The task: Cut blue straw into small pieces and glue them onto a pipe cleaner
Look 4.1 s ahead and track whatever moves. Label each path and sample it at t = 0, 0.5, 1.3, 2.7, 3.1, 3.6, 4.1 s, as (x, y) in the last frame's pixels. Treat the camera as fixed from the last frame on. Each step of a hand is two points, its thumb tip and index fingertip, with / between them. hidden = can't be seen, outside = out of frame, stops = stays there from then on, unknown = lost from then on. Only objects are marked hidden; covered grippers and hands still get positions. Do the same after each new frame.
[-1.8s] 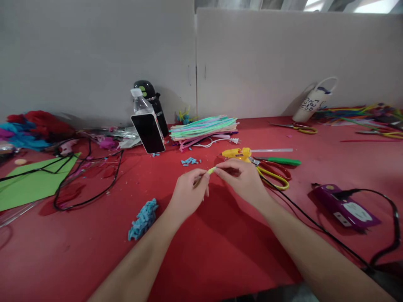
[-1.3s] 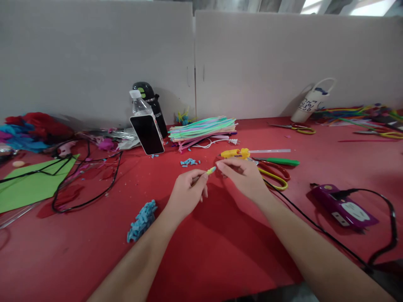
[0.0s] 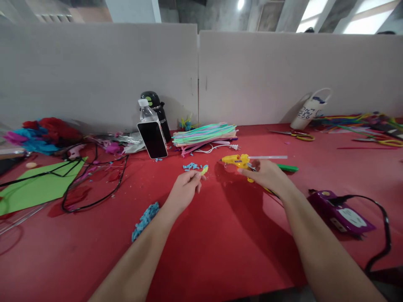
yellow pipe cleaner piece: (204, 170) (197, 168) (197, 168) (198, 169) (195, 164) (179, 157) (175, 160)
yellow hot glue gun: (239, 160) (235, 157) (228, 171) (228, 170) (233, 164) (240, 160) (239, 161)
left hand: (202, 173)/(202, 187) (196, 171)/(196, 182) (196, 171)/(196, 181) (196, 171)/(193, 185) (193, 168)/(196, 177) (178, 161)/(183, 168) (176, 165)/(177, 170)
right hand: (240, 171)/(253, 174) (231, 170)/(228, 169) (223, 180)/(224, 182) (225, 179)/(226, 181) (229, 170)/(228, 169) (240, 168)/(247, 171) (201, 178)/(200, 178)

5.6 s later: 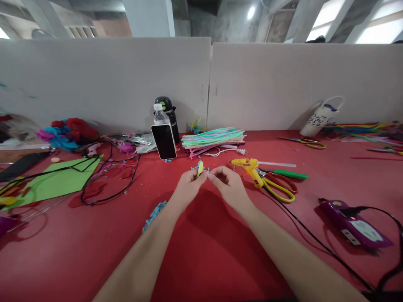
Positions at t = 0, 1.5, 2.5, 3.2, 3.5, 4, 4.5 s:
yellow pipe cleaner piece: (200, 169) (200, 168) (211, 173) stops
left hand: (208, 172)/(203, 181) (211, 175)/(208, 180) (209, 175)/(210, 183) stops
right hand: (209, 175)/(211, 177) (214, 176)/(214, 179) (218, 171)/(218, 177) (219, 171)/(219, 174) (221, 169)/(221, 173) (218, 174)/(217, 172) (217, 173)/(216, 173)

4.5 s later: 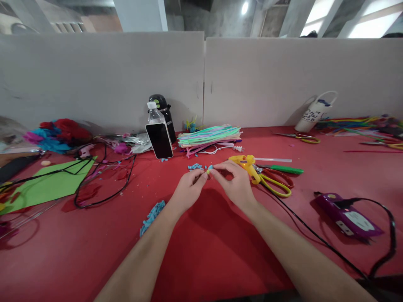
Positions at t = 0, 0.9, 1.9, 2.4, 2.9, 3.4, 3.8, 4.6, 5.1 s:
yellow pipe cleaner piece: (208, 171) (208, 172) (208, 174) (209, 174) (202, 169) (200, 167) (195, 164) stops
yellow hot glue gun: (245, 161) (245, 161) (245, 161) (245, 161) (245, 161) (243, 162) (230, 167) (227, 168) (227, 168)
left hand: (209, 174)/(209, 181) (207, 174)/(208, 181) (209, 177)/(210, 182) (209, 177)/(210, 183) (199, 168)/(201, 176) (198, 168)/(197, 175) (193, 166)/(191, 176) stops
right hand: (214, 171)/(213, 171) (215, 168)/(212, 169) (213, 171)/(211, 177) (211, 172)/(211, 178) (237, 180)/(256, 186) (238, 169)/(244, 169) (222, 172)/(224, 177) (220, 175)/(216, 173) (220, 175)/(215, 173)

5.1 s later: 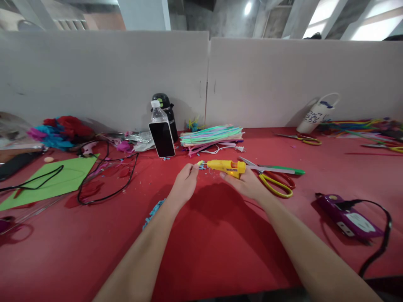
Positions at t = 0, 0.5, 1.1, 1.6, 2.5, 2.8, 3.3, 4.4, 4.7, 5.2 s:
yellow pipe cleaner piece: (200, 164) (200, 164) (194, 158) (190, 156) (189, 158) (192, 161) (200, 162) (203, 163) stops
yellow hot glue gun: (229, 167) (230, 167) (240, 160) stops
left hand: (197, 165)/(194, 177) (198, 165)/(195, 177) (191, 160)/(189, 171) (188, 158)/(187, 169) (186, 160)/(188, 169) (200, 165)/(195, 172) (205, 165)/(204, 176) (208, 168)/(201, 179) (209, 169)/(202, 179) (206, 164)/(208, 176)
right hand: (222, 174)/(217, 172) (223, 174)/(217, 170) (232, 164)/(235, 164) (245, 177)/(258, 182) (198, 167)/(200, 168) (210, 168)/(207, 167) (212, 170)/(211, 169) (211, 170)/(210, 174) (213, 170)/(211, 177) (214, 169)/(215, 173)

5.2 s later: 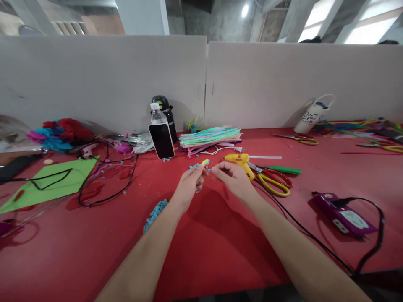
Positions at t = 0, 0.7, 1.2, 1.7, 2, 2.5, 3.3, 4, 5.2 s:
yellow pipe cleaner piece: (205, 164) (208, 167) (209, 168) (209, 169) (208, 166) (210, 167) (206, 164) (209, 170) (210, 173)
left hand: (205, 165)/(207, 176) (206, 167)/(207, 180) (207, 170)/(206, 182) (207, 170)/(205, 183) (205, 167)/(208, 178) (211, 171)/(214, 177) (205, 167)/(207, 179) (206, 169)/(201, 185) (208, 173)/(198, 186)
right hand: (213, 169)/(214, 173) (217, 168)/(217, 174) (217, 169)/(217, 173) (219, 167)/(219, 171) (218, 168)/(216, 169) (218, 169)/(215, 172) (221, 167)/(220, 169) (218, 174)/(213, 163) (216, 173)/(213, 170)

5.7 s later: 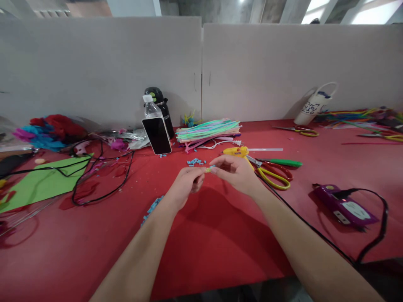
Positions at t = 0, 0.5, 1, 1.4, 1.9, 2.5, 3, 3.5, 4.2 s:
left hand: (206, 168)/(196, 183) (206, 167)/(196, 183) (206, 169)/(196, 182) (207, 168)/(199, 183) (208, 168)/(201, 182) (209, 169)/(201, 184) (207, 168)/(198, 183) (208, 171)/(197, 185) (209, 175)/(204, 187)

